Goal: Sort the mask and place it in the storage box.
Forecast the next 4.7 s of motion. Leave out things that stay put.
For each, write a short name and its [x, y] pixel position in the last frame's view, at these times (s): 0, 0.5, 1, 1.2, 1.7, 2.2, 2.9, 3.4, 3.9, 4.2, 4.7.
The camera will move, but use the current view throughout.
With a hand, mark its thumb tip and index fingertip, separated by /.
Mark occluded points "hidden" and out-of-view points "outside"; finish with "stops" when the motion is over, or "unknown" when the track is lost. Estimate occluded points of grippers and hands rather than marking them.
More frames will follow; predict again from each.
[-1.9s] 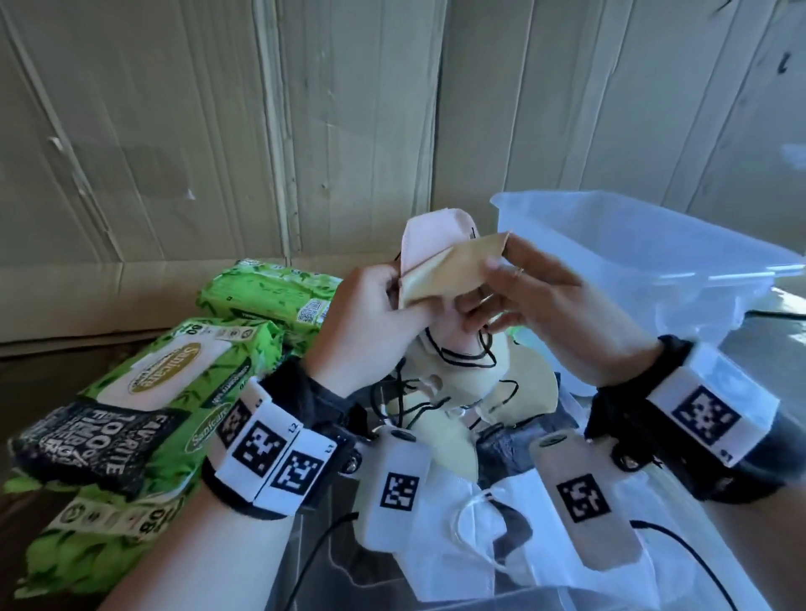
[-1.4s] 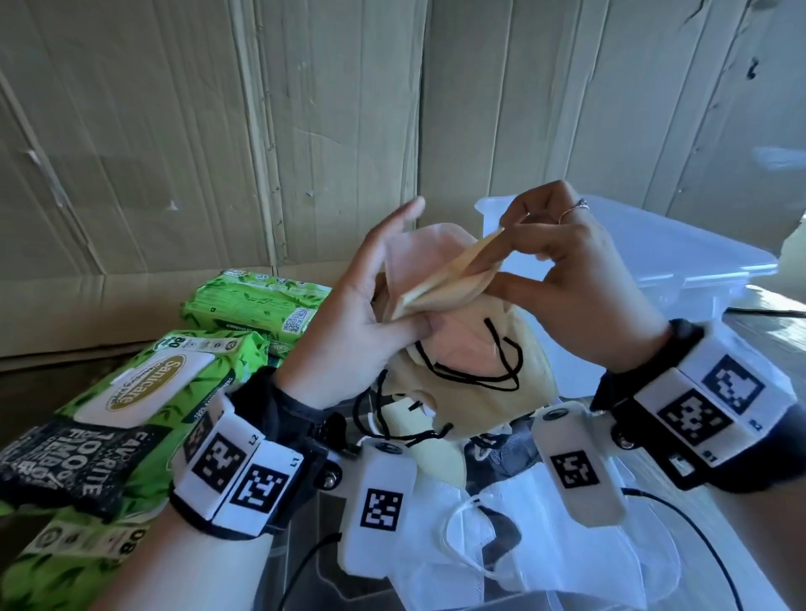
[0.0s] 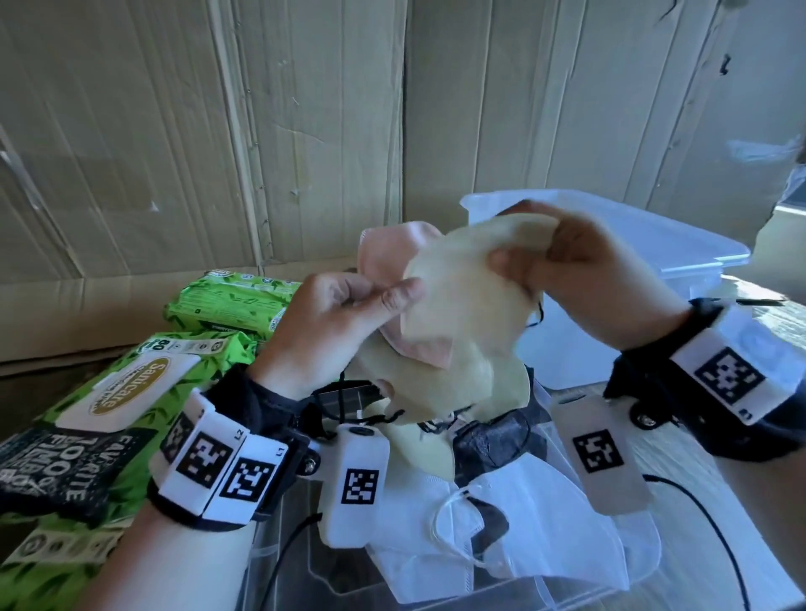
stack of folded face masks: [435, 334] [451, 371] [449, 359] [448, 357] [412, 326] [379, 277] [410, 291] [425, 291] [425, 293] [394, 291] [411, 277]
beige mask with black loops: [472, 283] [469, 346] [459, 327] [458, 329] [497, 241] [469, 281] [445, 328] [447, 302] [438, 305] [503, 266] [411, 271]
left hand: [426, 289]/[418, 312] [457, 370]/[453, 352] [448, 348]/[414, 265] [445, 352]/[445, 309] [407, 316]/[415, 293] [389, 258]/[396, 261] [424, 275]/[414, 296] [416, 292]/[435, 289] [413, 296]/[407, 254] [372, 273]/[392, 265] [405, 246]/[421, 286]
right hand: [477, 262]/[481, 230] [445, 340]/[420, 252] [453, 272]/[476, 273] [447, 303]/[456, 272] [510, 219]/[516, 213] [487, 259]/[503, 251] [423, 306]/[437, 272] [436, 275]/[459, 255] [437, 311]/[430, 285] [498, 273]/[515, 271] [431, 266]/[401, 288]

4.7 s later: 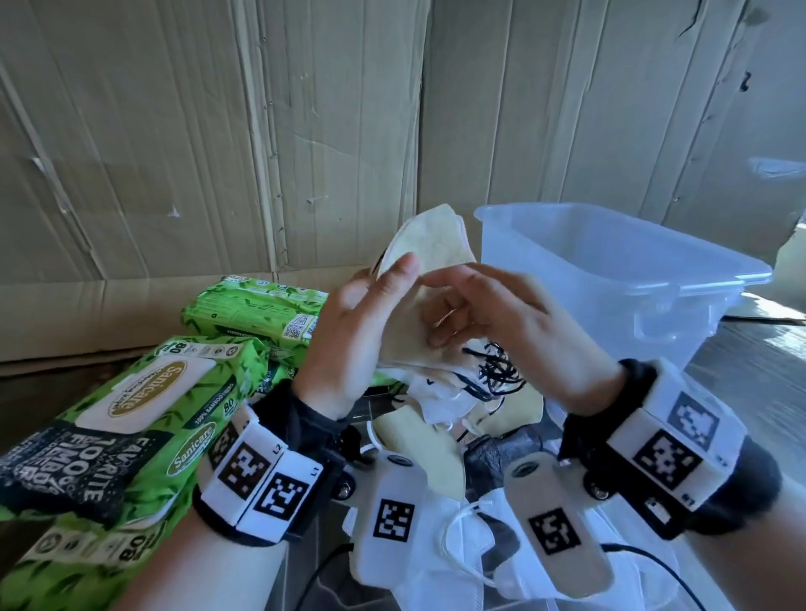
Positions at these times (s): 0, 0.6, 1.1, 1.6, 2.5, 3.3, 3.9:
stack of folded face masks: [428, 290] [453, 324] [456, 323] [459, 327] [460, 327] [459, 327] [449, 315]
beige mask with black loops: [428, 283] [457, 324] [456, 323] [459, 327] [463, 327] [462, 327] [452, 315]
left hand: [424, 259]/[437, 298] [442, 309]/[453, 271] [446, 312]/[450, 275] [449, 314]/[454, 271] [446, 311]/[455, 272] [447, 309]/[461, 284] [425, 292]/[453, 255]
right hand: [449, 279]/[418, 299] [482, 268]/[479, 233] [486, 276]/[490, 250] [484, 277]/[508, 253] [490, 268]/[511, 234] [479, 273]/[492, 225] [445, 302]/[448, 260]

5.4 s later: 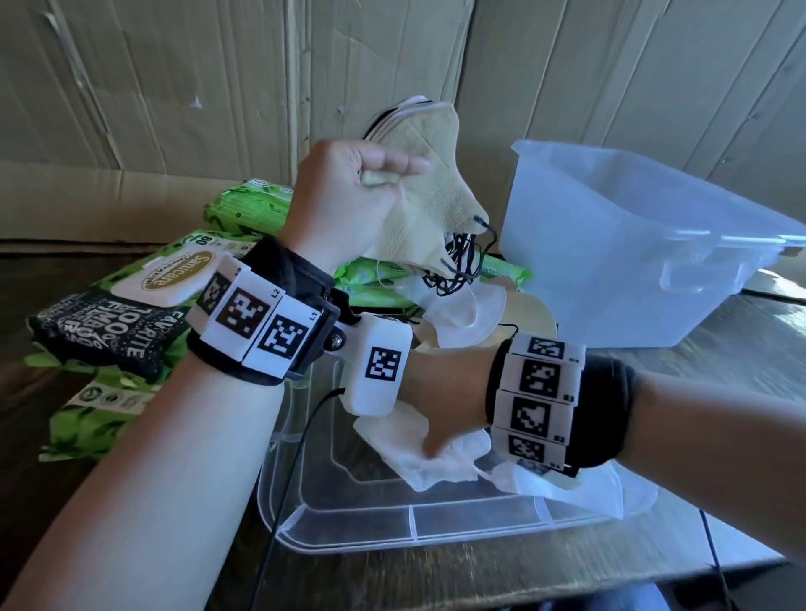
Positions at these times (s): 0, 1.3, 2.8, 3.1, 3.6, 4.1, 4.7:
stack of folded face masks: [422, 189] [435, 193] [435, 196] [461, 205] [432, 194] [419, 202] [394, 165]
beige mask with black loops: [426, 189] [449, 164] hidden [468, 185] [436, 169] [428, 171] [399, 132]
white mask with white loops: [422, 451] [476, 234] [502, 272] [518, 286] [504, 269] [450, 238] [436, 180]
beige mask with black loops: hidden [529, 276] [450, 233] [468, 261] [458, 236] [536, 268] [515, 182]
left hand: [395, 183]/[426, 150] [474, 212]/[467, 195] [464, 230]/[434, 252] [471, 245]/[453, 258] [455, 208]/[413, 252] [463, 195]/[449, 218] [421, 158]/[424, 182]
right hand: [414, 447]/[363, 393] [489, 197]/[504, 244] [480, 211]/[471, 156] [480, 227]/[493, 206] [501, 219]/[519, 221] [502, 221]/[520, 167] [544, 169]/[550, 161]

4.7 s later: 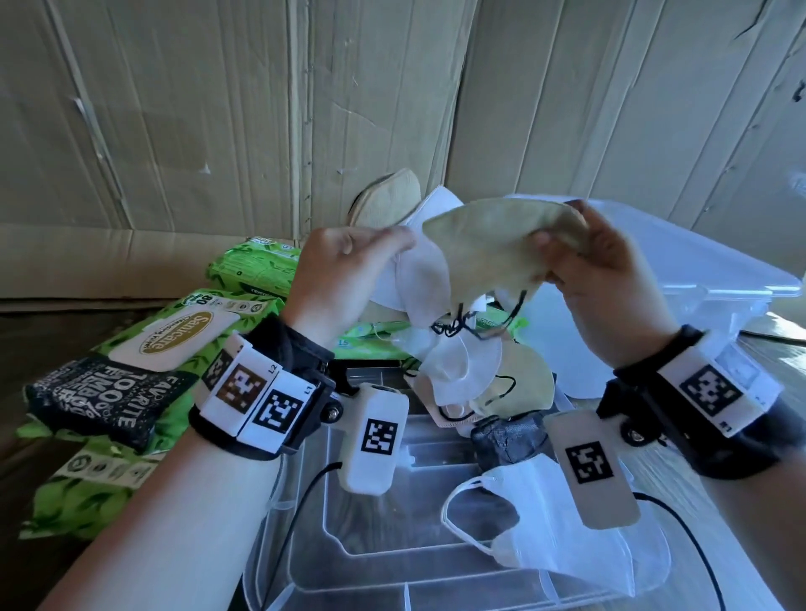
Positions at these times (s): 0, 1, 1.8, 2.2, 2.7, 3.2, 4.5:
stack of folded face masks: [384, 233] [429, 256] [430, 249] [426, 270] [405, 307] [401, 307] [452, 295]
beige mask with black loops: [388, 204] [438, 234] [439, 228] [439, 245] [401, 304] [398, 304] [444, 232]
white mask with white loops: [418, 258] [412, 293] [438, 274] [438, 285] [483, 243] [462, 273] [479, 296]
beige mask with black loops: [497, 249] [470, 319] [463, 341] [479, 340] [478, 306] [493, 336] hidden
left hand: [409, 226]/[413, 248] [447, 306]/[453, 268] [443, 283]/[444, 244] [420, 265]/[448, 252] [411, 210]/[436, 286] [435, 222]/[445, 288] [451, 281]/[466, 272]
right hand: [525, 235]/[530, 228] [490, 278]/[515, 257] [465, 301]/[464, 285] [489, 297]/[487, 293] [511, 267]/[506, 260] [521, 293]/[513, 294] [497, 270]/[486, 222]

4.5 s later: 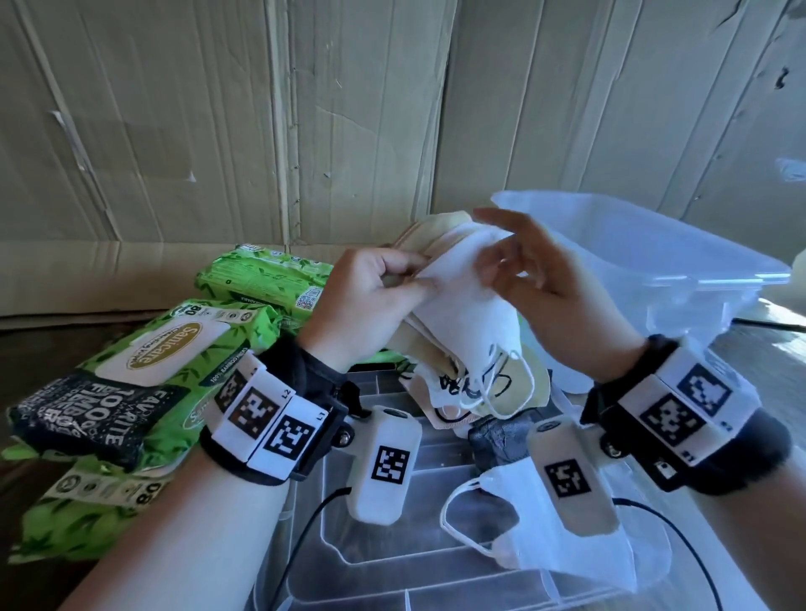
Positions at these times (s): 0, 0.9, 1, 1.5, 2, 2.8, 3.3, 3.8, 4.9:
stack of folded face masks: [441, 296] [446, 293] [444, 292] [411, 294] [461, 296] [459, 298] [488, 307] [477, 319] [481, 315]
beige mask with black loops: [431, 233] [441, 223] [439, 221] [411, 290] hidden hidden hidden hidden hidden
white mask with white loops: [469, 296] [471, 296] [469, 296] [521, 250] [468, 285] [464, 287] [498, 297] [483, 315] [485, 309]
left hand: [441, 282]/[454, 273] [449, 284]/[450, 274] [447, 285]/[451, 253] [390, 211]/[417, 270] [443, 288]/[439, 300] [441, 277]/[445, 217] [460, 269]/[472, 262] [459, 299]/[469, 254] [454, 298]/[478, 261]
right hand: [486, 270]/[472, 222] [473, 280]/[500, 248] [466, 298]/[481, 272] [551, 242]/[530, 227] [466, 300]/[485, 257] [505, 271]/[534, 268] [512, 244]/[536, 198] [484, 263]/[508, 216] [477, 283]/[508, 203]

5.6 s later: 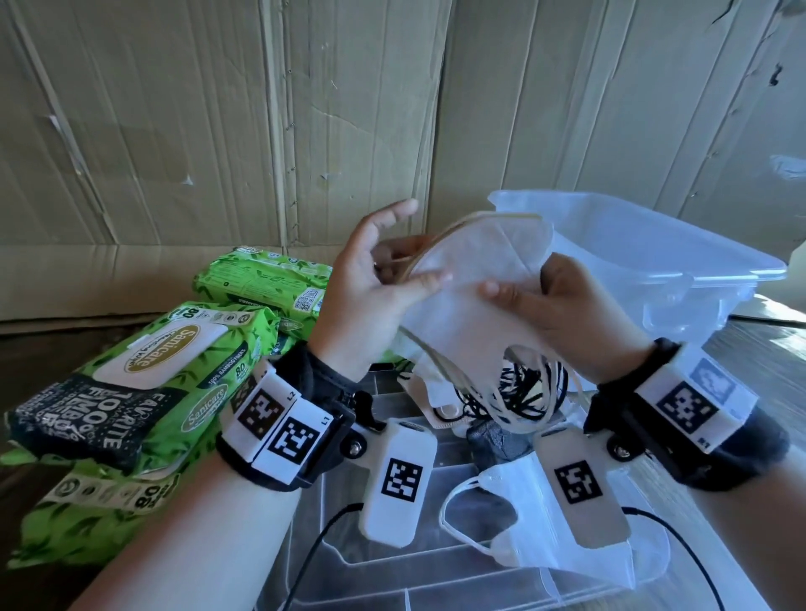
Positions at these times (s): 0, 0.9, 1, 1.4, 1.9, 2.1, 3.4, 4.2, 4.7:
stack of folded face masks: [476, 302] [478, 324] [452, 306] [397, 265] [369, 254] [376, 267] [421, 263] [371, 262] [394, 279]
white mask with white loops: [479, 297] [478, 322] [452, 303] [400, 262] [371, 252] [379, 264] hidden hidden [391, 305]
pale pink mask: hidden [446, 402] [446, 402] [446, 402] [439, 375] [446, 348] [425, 215] [374, 222] [418, 257]
pale yellow mask with black loops: [511, 385] [511, 385] [511, 385] [511, 385] [511, 385] [504, 358] [440, 308] [457, 294] [518, 241]
left hand: [455, 283]/[420, 204] [448, 334]/[487, 297] [446, 324]/[462, 296] [391, 264]/[387, 248] [359, 252]/[369, 227] [366, 260]/[384, 241] [449, 234]/[430, 280] [375, 230]/[364, 261] [387, 259]/[392, 244]
right hand: [481, 279]/[482, 291] [480, 357]/[470, 302] [491, 358]/[477, 311] [478, 298]/[482, 281] [474, 371]/[475, 332] [474, 324]/[483, 313] [441, 301]/[409, 290] [460, 308]/[487, 294] [524, 233]/[547, 229]

